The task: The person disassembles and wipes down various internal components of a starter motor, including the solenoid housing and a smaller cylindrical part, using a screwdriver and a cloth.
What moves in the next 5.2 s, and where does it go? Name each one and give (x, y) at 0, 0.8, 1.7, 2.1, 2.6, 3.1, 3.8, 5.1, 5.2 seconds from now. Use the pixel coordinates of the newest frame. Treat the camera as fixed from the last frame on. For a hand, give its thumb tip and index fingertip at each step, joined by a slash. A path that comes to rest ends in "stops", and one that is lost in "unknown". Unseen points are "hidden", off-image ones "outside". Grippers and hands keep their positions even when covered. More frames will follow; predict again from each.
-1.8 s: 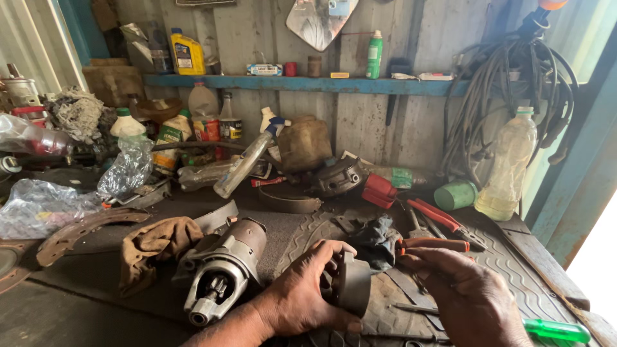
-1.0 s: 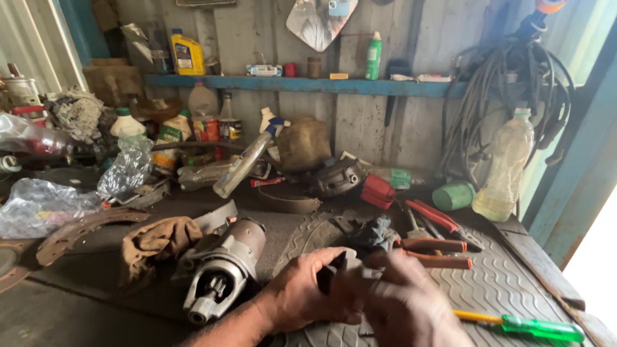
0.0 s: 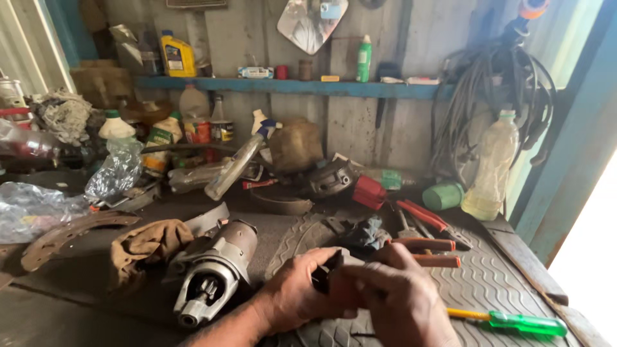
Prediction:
round metal motor housing: (334, 273) (341, 285) (335, 289) (336, 291) (323, 276) (317, 269) (335, 286) stops
reddish-brown sandpaper piece: (347, 287) (380, 310) (350, 286) (350, 289) hidden hidden (355, 282) (385, 268) (372, 269)
left hand: (354, 319)/(352, 282) (350, 331)/(351, 249) (343, 327)/(346, 256) (344, 323)/(344, 256) (351, 307)/(336, 249) (345, 310)/(346, 268) (342, 335)/(342, 256) (322, 322)/(350, 256) (325, 321)/(351, 258)
right hand: (364, 289)/(350, 271) (390, 293)/(389, 274) (336, 333)/(355, 253) (335, 339)/(356, 251) (364, 315)/(329, 271) (353, 326)/(323, 272) (359, 314)/(357, 257) (388, 279)/(391, 264) (376, 281)/(377, 263)

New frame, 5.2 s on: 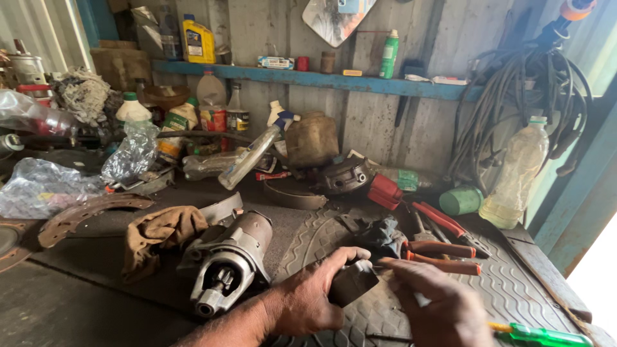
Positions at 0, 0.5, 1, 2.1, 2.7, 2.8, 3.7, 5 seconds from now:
round metal motor housing: (354, 282) (348, 284) (339, 286) (352, 288) (350, 294) (344, 293) (337, 288) (353, 288)
reddish-brown sandpaper piece: (388, 269) (364, 278) hidden (365, 266) (368, 263) hidden hidden (376, 279)
left hand: (339, 319)/(368, 257) (344, 322)/(372, 262) (347, 316)/(375, 255) (343, 319)/(368, 258) (346, 329)/(359, 292) (349, 332)/(368, 294) (346, 324)/(369, 288) (352, 320)/(361, 269)
right hand: (392, 282)/(393, 263) (374, 292)/(367, 268) (367, 298)/(359, 275) (378, 294)/(368, 268) (381, 304)/(366, 279) (373, 306)/(359, 286) (373, 306)/(358, 284) (379, 287)/(383, 266)

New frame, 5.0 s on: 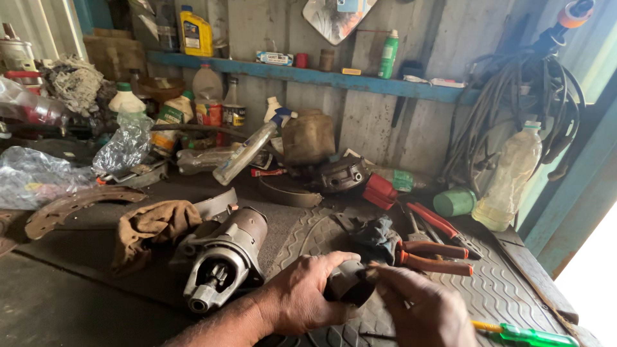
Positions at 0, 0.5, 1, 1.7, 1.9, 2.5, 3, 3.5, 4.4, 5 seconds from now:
reddish-brown sandpaper piece: (371, 276) (372, 270) (375, 272) (369, 264) (376, 270) (375, 270) (426, 266) (427, 267) (379, 269) (371, 274)
left hand: (348, 315)/(357, 265) (363, 322)/(369, 268) (367, 299)/(358, 275) (375, 312)/(366, 278) (373, 306)/(363, 271) (374, 311)/(364, 269) (358, 309)/(355, 274) (335, 304)/(360, 242) (355, 289)/(344, 272) (347, 282)/(343, 268)
right hand: (375, 283)/(379, 263) (381, 289)/(381, 264) (380, 287)/(378, 271) (372, 299)/(368, 272) (380, 285)/(380, 266) (381, 289)/(376, 272) (440, 265)/(422, 251) (436, 266)/(418, 252) (378, 283)/(379, 267) (372, 288)/(368, 270)

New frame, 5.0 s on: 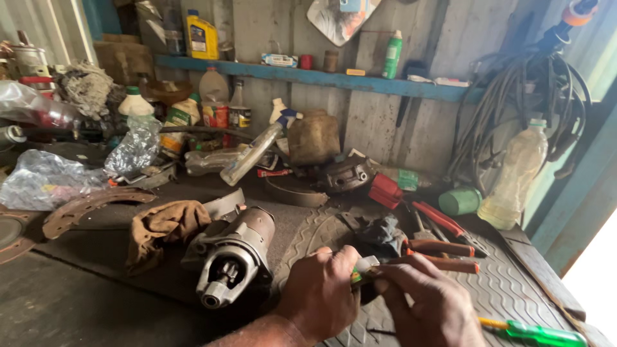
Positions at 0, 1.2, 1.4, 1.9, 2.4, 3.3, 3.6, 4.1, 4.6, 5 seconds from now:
round metal motor housing: (363, 276) (351, 282) (359, 283) (354, 285) (359, 285) (356, 285) (360, 288) (353, 273) (356, 276) (357, 271)
reddish-brown sandpaper piece: (379, 271) hidden hidden hidden (411, 262) (404, 273) (403, 283) (405, 274) (391, 275) (383, 273)
left hand: (354, 279)/(351, 265) (370, 284)/(353, 276) (372, 284)/(361, 275) (363, 283)/(356, 275) (367, 288)/(359, 274) (368, 293)/(359, 271) (372, 302)/(365, 269) (368, 279)/(352, 245) (362, 280)/(357, 256) (370, 295)/(358, 247)
right hand: (380, 285)/(376, 267) (381, 294)/(365, 277) (391, 292)/(375, 270) (399, 284)/(376, 267) (419, 272)/(418, 253) (402, 278)/(405, 268) (409, 278)/(411, 267) (416, 269)/(408, 262) (398, 276)/(388, 270) (382, 284)/(386, 263)

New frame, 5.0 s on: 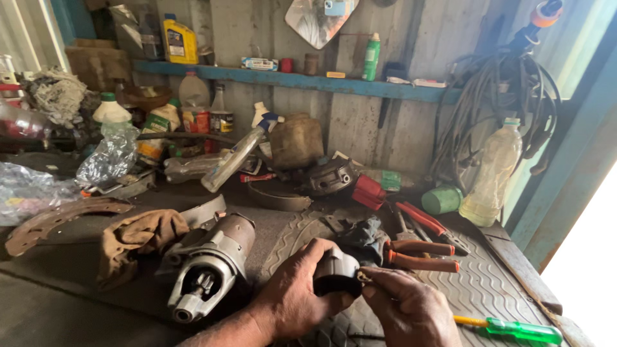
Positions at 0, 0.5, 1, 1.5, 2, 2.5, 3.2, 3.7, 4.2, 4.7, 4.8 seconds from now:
round metal motor housing: (337, 276) (334, 277) (328, 278) (325, 281) (320, 276) (324, 270) (335, 275) (337, 274) (339, 274) stops
reddish-brown sandpaper piece: (364, 277) (359, 276) (349, 271) (338, 266) (347, 270) (343, 272) (384, 281) (367, 281) (364, 276) (362, 271) (361, 270)
left hand: (351, 300)/(337, 252) (363, 294)/(343, 272) (345, 290)/(339, 272) (339, 293)/(341, 274) (339, 275)/(338, 268) (341, 291)/(340, 265) (352, 293)/(343, 268) (354, 297)/(337, 268) (353, 287)/(336, 262) (354, 284)/(333, 262) (356, 289)/(330, 269)
right hand: (363, 288)/(367, 266) (360, 286)/(364, 266) (336, 312)/(330, 290) (334, 313)/(331, 282) (340, 303)/(328, 286) (340, 315)/(327, 292) (396, 268)/(392, 266) (369, 281)/(371, 273) (358, 295)/(352, 280) (361, 292)/(350, 284) (363, 288)/(360, 266)

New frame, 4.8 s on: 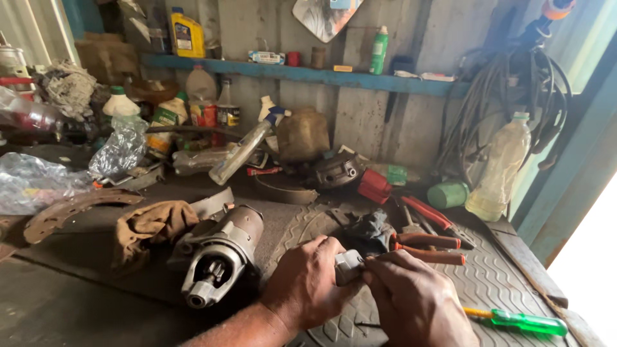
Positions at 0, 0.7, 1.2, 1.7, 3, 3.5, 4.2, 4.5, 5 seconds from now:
round metal motor housing: (349, 267) (346, 269) (341, 285) (351, 276) (348, 267) (340, 266) stops
reddish-brown sandpaper piece: (368, 262) (368, 266) (458, 239) (446, 245) (362, 251) (349, 259) (359, 267) (361, 264) (406, 253)
left hand: (363, 280)/(337, 261) (359, 283)/(338, 262) (357, 311)/(346, 278) (357, 304)/(361, 268) (356, 286)/(365, 254) (353, 286)/(365, 259) (352, 286)/(364, 255) (349, 286)/(361, 256) (346, 294)/(363, 244)
right hand: (370, 280)/(367, 259) (375, 278)/(376, 271) (473, 237)/(459, 235) (468, 235)/(459, 234) (376, 279)/(364, 251) (368, 282)/(349, 262) (377, 290)/(362, 271) (379, 284)/(364, 265) (411, 260)/(402, 235)

